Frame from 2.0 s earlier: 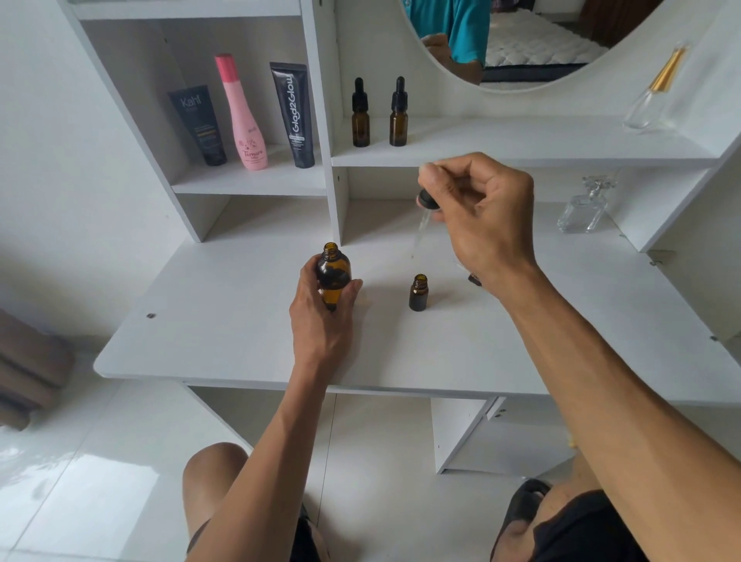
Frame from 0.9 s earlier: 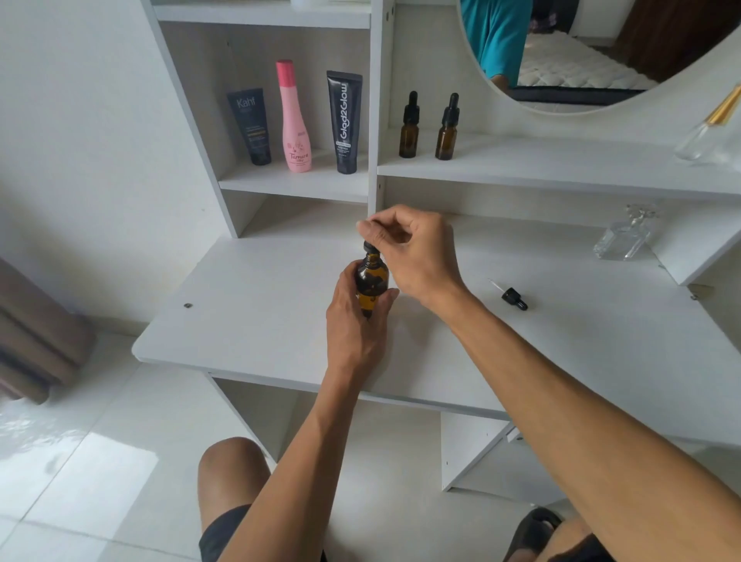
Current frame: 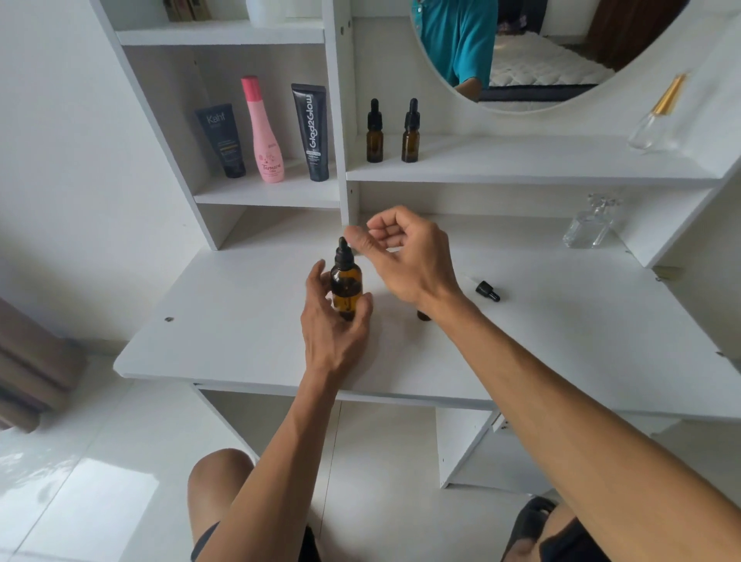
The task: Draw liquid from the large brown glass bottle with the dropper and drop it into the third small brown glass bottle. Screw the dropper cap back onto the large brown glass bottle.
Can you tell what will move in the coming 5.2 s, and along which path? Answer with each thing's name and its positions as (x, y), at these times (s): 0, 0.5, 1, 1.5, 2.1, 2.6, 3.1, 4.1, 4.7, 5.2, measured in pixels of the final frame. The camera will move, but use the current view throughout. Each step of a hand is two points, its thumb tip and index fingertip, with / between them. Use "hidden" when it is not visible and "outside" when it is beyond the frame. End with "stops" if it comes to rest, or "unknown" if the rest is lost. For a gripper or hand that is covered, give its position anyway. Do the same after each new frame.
small black dropper cap: (486, 291) (486, 291) (489, 290) (484, 267) (455, 269) (435, 283) stops
left hand: (366, 294)/(323, 261) (436, 300)/(404, 269) (443, 312)/(428, 299) (439, 310)/(424, 295) (436, 311)/(424, 304) stops
right hand: (350, 229)/(371, 230) (481, 252)/(487, 249) (477, 293)/(490, 278) (474, 273)/(476, 264) (443, 275)/(439, 263) (428, 289)/(424, 274) (425, 289)/(425, 281) (422, 290)/(422, 276) (434, 292)/(422, 276) (429, 292)/(424, 278)

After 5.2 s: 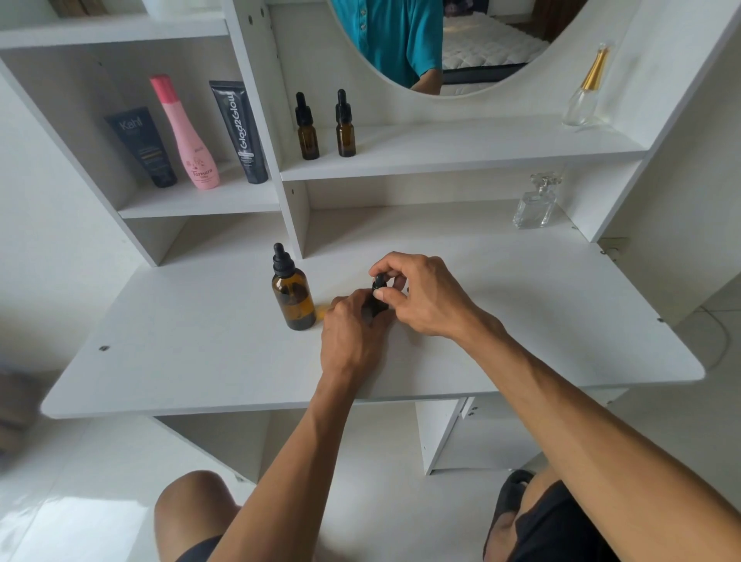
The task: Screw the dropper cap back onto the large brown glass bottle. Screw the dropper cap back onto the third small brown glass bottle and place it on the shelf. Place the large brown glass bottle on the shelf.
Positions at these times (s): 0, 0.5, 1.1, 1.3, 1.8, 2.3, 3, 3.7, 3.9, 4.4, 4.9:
small brown glass bottle: (377, 304) (376, 304) (415, 295) (420, 262) (386, 126) (382, 136) stops
small black dropper cap: (381, 283) (381, 284) (419, 268) (426, 232) (390, 87) (385, 98) (384, 102) stops
left hand: (391, 306)/(379, 305) (389, 306)/(379, 306) (387, 294)/(370, 273) (393, 283)/(372, 259) (397, 289)/(377, 265) (397, 289)/(377, 265) (398, 288)/(377, 265) (390, 312)/(383, 315) (379, 326)/(372, 328) (314, 301)/(264, 272) (309, 297)/(291, 278)
right hand: (379, 291)/(373, 277) (377, 295)/(372, 278) (415, 276)/(413, 265) (421, 240)/(420, 229) (381, 92)/(387, 90) (377, 102)/(383, 97) (376, 107)/(383, 96) (395, 234)/(396, 215) (370, 269)/(370, 258) (274, 257)/(274, 220) (273, 265)/(267, 244)

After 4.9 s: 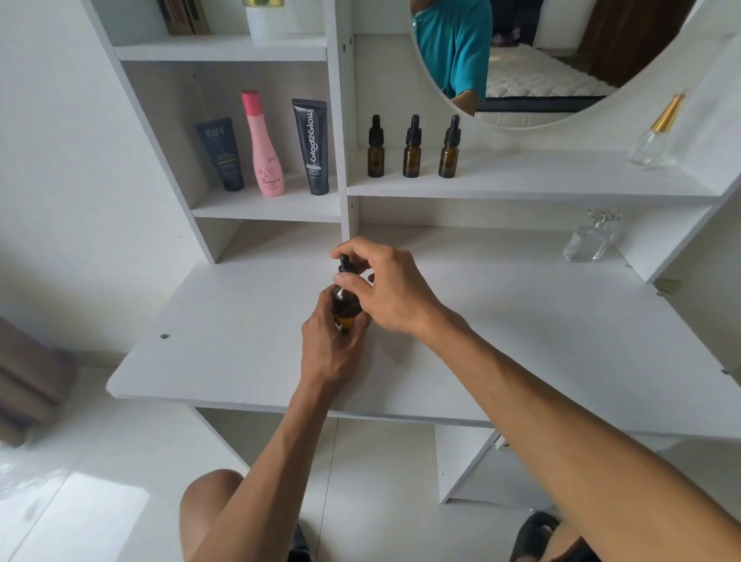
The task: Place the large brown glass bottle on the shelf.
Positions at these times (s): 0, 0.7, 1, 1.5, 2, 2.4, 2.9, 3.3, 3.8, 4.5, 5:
right hand: (338, 275)/(335, 254) (335, 276)/(342, 261) (336, 277)/(344, 254) (337, 277)/(340, 258) (336, 286)/(335, 256) (335, 284)/(339, 258) (339, 289)/(337, 257) stops

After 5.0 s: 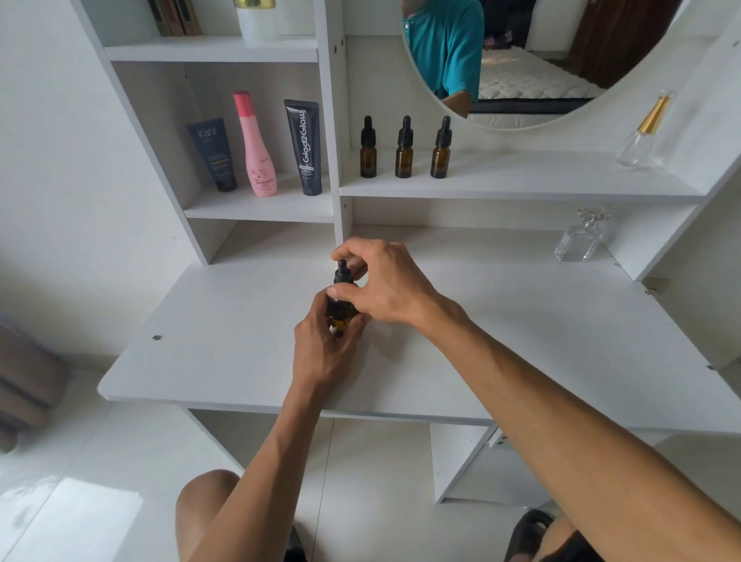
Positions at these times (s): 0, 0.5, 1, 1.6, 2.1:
large brown glass bottle: (340, 313) (340, 312) (344, 308) (353, 301) (385, 249)
large black dropper cap: (343, 275) (343, 274) (342, 276) (346, 269) (381, 218)
left hand: (360, 316)/(348, 297) (360, 316)/(348, 299) (365, 313)/(347, 299) (372, 306)/(349, 290) (405, 252)/(381, 241)
right hand: (331, 289)/(334, 257) (331, 287)/(331, 262) (425, 278)/(432, 263) (443, 302)/(454, 277) (443, 301)/(455, 277)

